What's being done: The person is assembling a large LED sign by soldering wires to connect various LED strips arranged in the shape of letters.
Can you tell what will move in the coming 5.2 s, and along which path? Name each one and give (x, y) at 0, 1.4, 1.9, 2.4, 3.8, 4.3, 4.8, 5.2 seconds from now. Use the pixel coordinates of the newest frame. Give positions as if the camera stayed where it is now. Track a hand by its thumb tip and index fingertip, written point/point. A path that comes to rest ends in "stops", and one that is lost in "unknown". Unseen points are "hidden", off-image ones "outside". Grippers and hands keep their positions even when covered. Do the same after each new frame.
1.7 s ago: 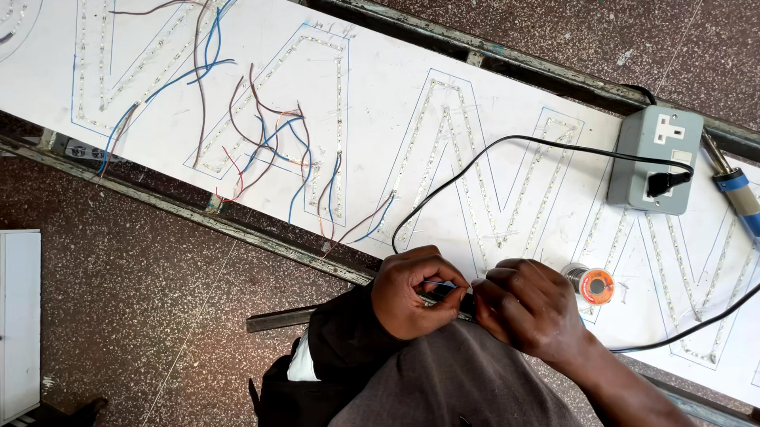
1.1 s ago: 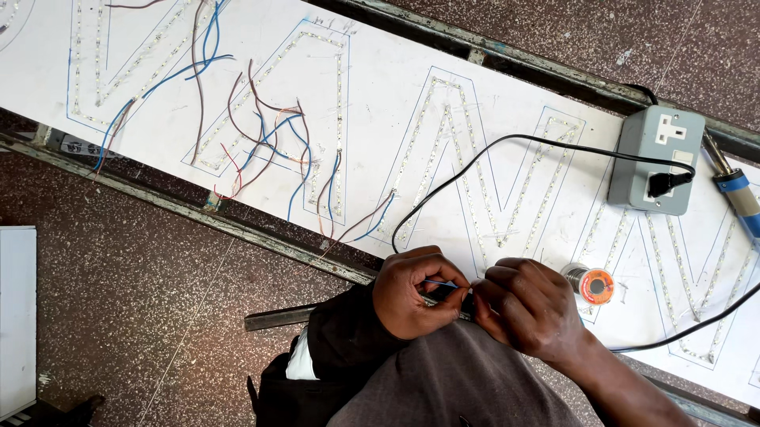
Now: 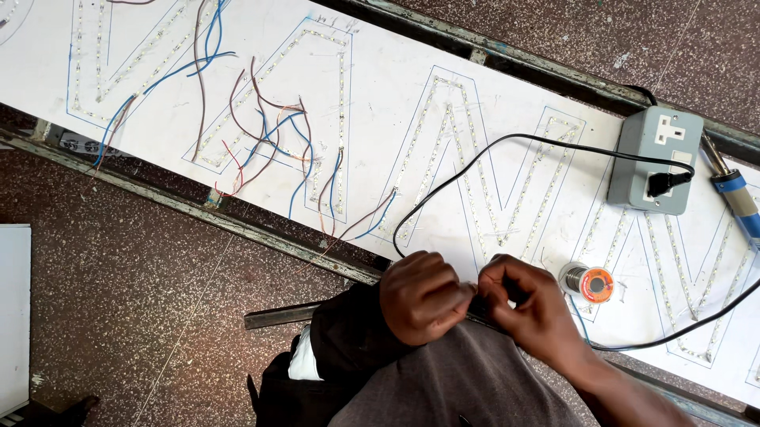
short thin blue wire: hidden (448, 294) (447, 301) (450, 301) (474, 296) (472, 301) (500, 325) hidden
left hand: (463, 281)/(463, 293) (471, 293)/(466, 296) (473, 293)/(464, 297) (471, 294)/(467, 300) (472, 298)/(473, 292) (478, 308)/(481, 300) (491, 336)/(496, 330) (537, 309)/(552, 297)
right hand: (485, 289)/(488, 296) (482, 307)/(488, 287) (486, 298)/(488, 318) (489, 306)/(494, 303) (487, 304)/(495, 292) (490, 313)/(502, 306) (513, 345)/(523, 355) (591, 310)/(601, 314)

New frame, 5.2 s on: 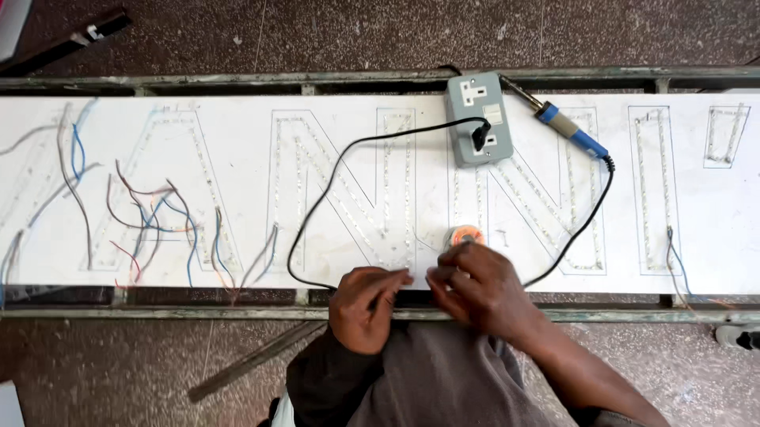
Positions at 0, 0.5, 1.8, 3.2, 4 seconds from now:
blue and grey soldering iron: (551, 116) (554, 120) (501, 176) (480, 178) (478, 181)
left hand: (403, 287)/(412, 271) (414, 252)/(408, 249) (411, 247)/(412, 252) (405, 256)/(405, 257) (400, 260)/(412, 259)
right hand: (430, 272)/(440, 272) (547, 133)/(570, 112) (537, 196)/(518, 184) (498, 168)/(491, 166) (493, 171)/(487, 169)

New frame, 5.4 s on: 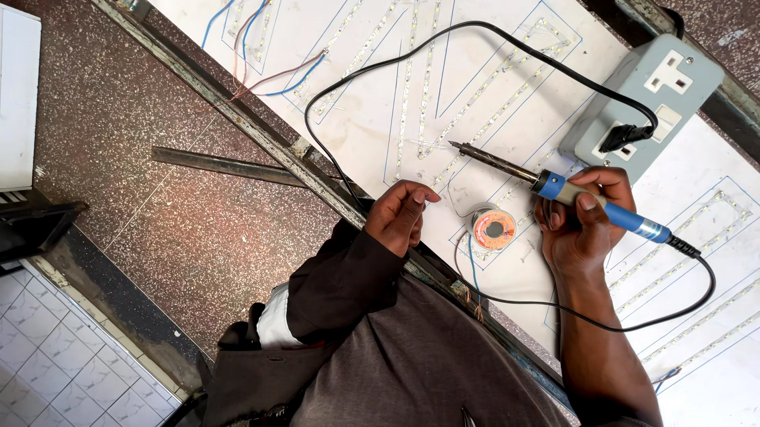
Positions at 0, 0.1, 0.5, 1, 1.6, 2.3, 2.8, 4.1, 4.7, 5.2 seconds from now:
left hand: (420, 193)/(433, 201) (422, 194)/(433, 201) (427, 197)/(433, 203) (429, 200)/(436, 204) (428, 198)/(434, 202) (434, 209)/(436, 205) (432, 215)/(433, 215) (392, 203)/(396, 199) (373, 201)/(390, 206) (361, 182)/(398, 195)

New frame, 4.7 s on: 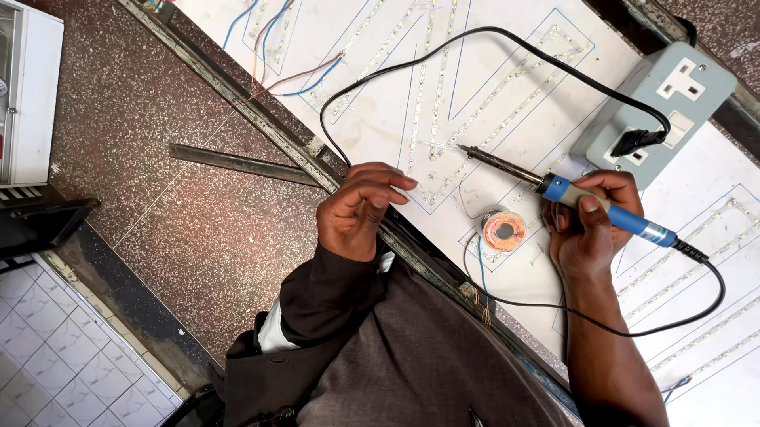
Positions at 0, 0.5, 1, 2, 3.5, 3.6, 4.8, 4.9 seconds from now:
blue and grey soldering iron: (563, 192) (564, 190) (564, 191) (574, 193) (582, 211) (582, 210) (574, 211) (574, 211)
short thin blue wire: hidden hidden hidden (409, 187) (453, 184) stops
left hand: (387, 196)/(403, 203) (374, 179)/(410, 194) (402, 195)/(414, 178) (427, 186)/(421, 192) (446, 192)/(442, 196) stops
right hand: (587, 197)/(583, 189) (588, 195)/(584, 188) (588, 196)/(585, 189) (597, 198)/(592, 190) (610, 213)/(606, 208) (609, 212)/(607, 208) (599, 212)/(597, 208) (598, 211)/(597, 209)

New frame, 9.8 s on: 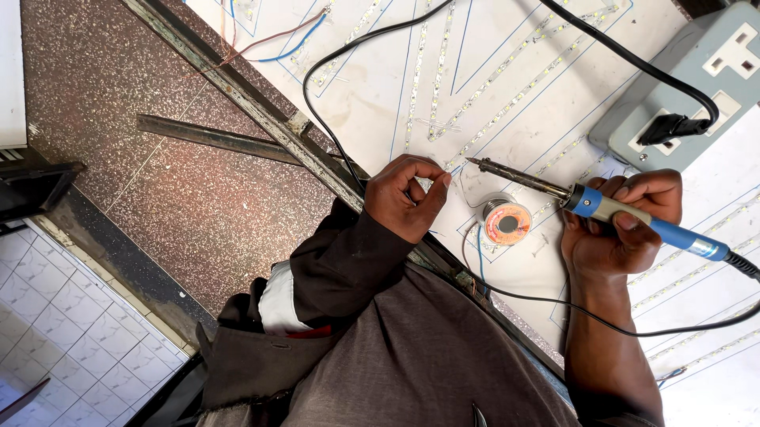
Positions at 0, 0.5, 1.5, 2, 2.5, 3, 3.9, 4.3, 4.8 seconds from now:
blue and grey soldering iron: (595, 204) (586, 208) (610, 202) (613, 204) (613, 203) (608, 202) (602, 204) stops
short thin blue wire: (452, 172) (452, 172) (409, 202) (401, 162) (403, 159) (401, 160) (441, 187) (447, 184) (451, 183)
left hand: (445, 179)/(440, 187) (445, 179)/(441, 185) (399, 160)/(389, 156) (417, 172)/(410, 128) (409, 166)/(415, 142) (417, 159)/(413, 148) (442, 191)/(439, 188) (445, 191)/(436, 205) (449, 190)/(445, 201)
right hand: (623, 210)/(625, 200) (617, 215)/(621, 204) (639, 211)/(641, 197) (642, 212)/(643, 198) (642, 212)/(644, 197) (638, 210)/(639, 198) (632, 213)/(635, 197) stops

